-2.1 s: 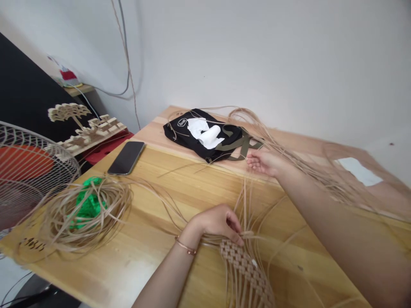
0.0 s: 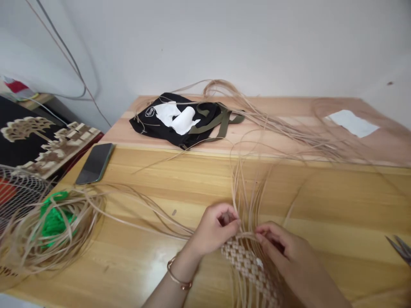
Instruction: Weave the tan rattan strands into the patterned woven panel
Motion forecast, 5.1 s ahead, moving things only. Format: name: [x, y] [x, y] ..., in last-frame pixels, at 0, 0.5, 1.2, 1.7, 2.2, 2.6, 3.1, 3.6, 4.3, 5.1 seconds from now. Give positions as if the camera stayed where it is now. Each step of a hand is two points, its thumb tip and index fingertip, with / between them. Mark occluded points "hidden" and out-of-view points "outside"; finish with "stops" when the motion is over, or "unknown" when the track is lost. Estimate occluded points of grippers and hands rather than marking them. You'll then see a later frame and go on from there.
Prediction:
tan woven rattan panel with loose strands: [250, 267] [246, 262] [246, 262] [245, 262] [246, 262] [245, 261] [247, 261] [249, 263] [249, 263] [247, 267]
left hand: [242, 221]/[238, 224] [241, 225]/[240, 226] [240, 222]/[239, 223] [237, 219]/[241, 220] [237, 219]/[242, 218] [236, 218]/[241, 217] [234, 217]/[241, 215] [234, 217]/[239, 214] [233, 217]/[239, 214] [242, 226]/[243, 215]
right hand: [258, 233]/[255, 238] [245, 230]/[252, 239] [243, 225]/[245, 235] [252, 231]/[246, 241] [243, 231]/[252, 245] [242, 230]/[246, 247] [252, 229]/[248, 240] [242, 229]/[248, 242] [252, 240]/[242, 246] [242, 238]/[244, 247]

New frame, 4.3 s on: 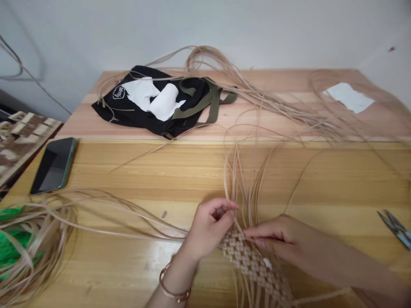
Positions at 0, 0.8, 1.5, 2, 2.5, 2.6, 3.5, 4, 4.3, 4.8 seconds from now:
tan woven rattan panel with loose strands: [254, 265] [252, 271] [250, 271] [259, 279] [254, 259] [260, 259] [257, 235] [255, 242] [251, 237] [258, 248]
left hand: [232, 213]/[238, 209] [243, 225]/[242, 211] [237, 214]/[242, 205] [225, 222]/[216, 194] [241, 283]/[235, 265] [252, 284]/[240, 266] [226, 210]/[218, 199] [229, 219]/[216, 196] [225, 215]/[211, 194] [300, 219]/[290, 200]
right hand: [256, 239]/[244, 246] [244, 237]/[246, 246] [244, 240]/[245, 261] [269, 230]/[258, 231] outside/[258, 298] [292, 286]/[270, 258] [279, 252]/[270, 232] unknown

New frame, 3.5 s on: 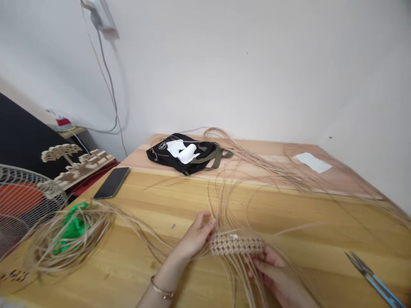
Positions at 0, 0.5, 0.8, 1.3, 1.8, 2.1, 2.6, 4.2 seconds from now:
tan woven rattan panel with loose strands: [237, 245] [234, 246] [232, 245] [235, 248] [234, 247] [230, 246] [226, 246] [224, 250]
left hand: [216, 220]/[213, 218] [217, 226]/[212, 215] [216, 225]/[209, 214] [258, 224]/[257, 217] [253, 229]/[259, 233] [249, 228]/[254, 234] [245, 235]/[248, 240] [206, 251]/[207, 219]

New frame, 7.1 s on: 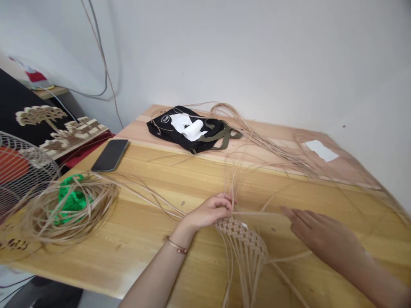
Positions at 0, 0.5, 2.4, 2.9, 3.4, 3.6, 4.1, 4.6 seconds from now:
left hand: [232, 216]/[232, 218] [228, 212]/[228, 215] [224, 225]/[225, 226] [225, 216]/[224, 224] [225, 208]/[224, 221] [228, 217]/[223, 223] [226, 234]/[225, 224] [223, 235]/[224, 225]

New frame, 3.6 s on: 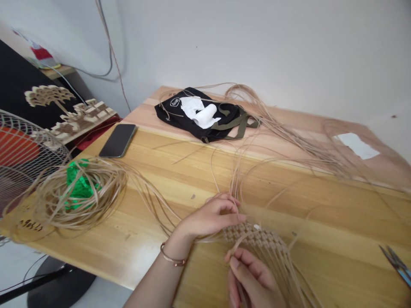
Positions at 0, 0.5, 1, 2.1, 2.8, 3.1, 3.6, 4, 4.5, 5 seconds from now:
tan woven rattan panel with loose strands: [256, 237] [257, 239] [253, 237] [255, 241] [253, 239] [252, 239] [254, 239] [247, 233] [244, 236] [249, 237]
left hand: [246, 220]/[240, 225] [243, 239]/[241, 226] [239, 237]/[240, 227] [241, 236]/[241, 228] [242, 233]/[241, 227] [242, 232]/[241, 225] [243, 230]/[241, 225] [245, 221]/[241, 218] stops
right hand: [230, 254]/[225, 263] [226, 255]/[221, 265] [256, 221]/[255, 226] [254, 220]/[243, 214] [259, 209]/[252, 212] [256, 213]/[243, 216] [249, 207]/[245, 212] [257, 222]/[247, 223] [256, 233]/[241, 223] unknown

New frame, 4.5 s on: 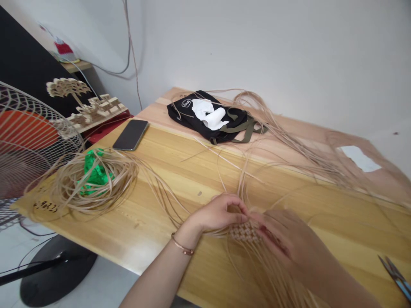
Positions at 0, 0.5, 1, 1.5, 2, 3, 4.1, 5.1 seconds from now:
tan woven rattan panel with loose strands: [249, 232] [253, 234] [253, 235] [252, 236] [249, 234] [248, 237] [253, 241] [247, 241]
left hand: [248, 219]/[248, 217] [247, 219]/[246, 217] [241, 220]/[245, 218] [248, 227]/[246, 222] [249, 223]/[244, 220] [248, 226]/[244, 221] [249, 232]/[244, 225] [245, 227]/[244, 226]

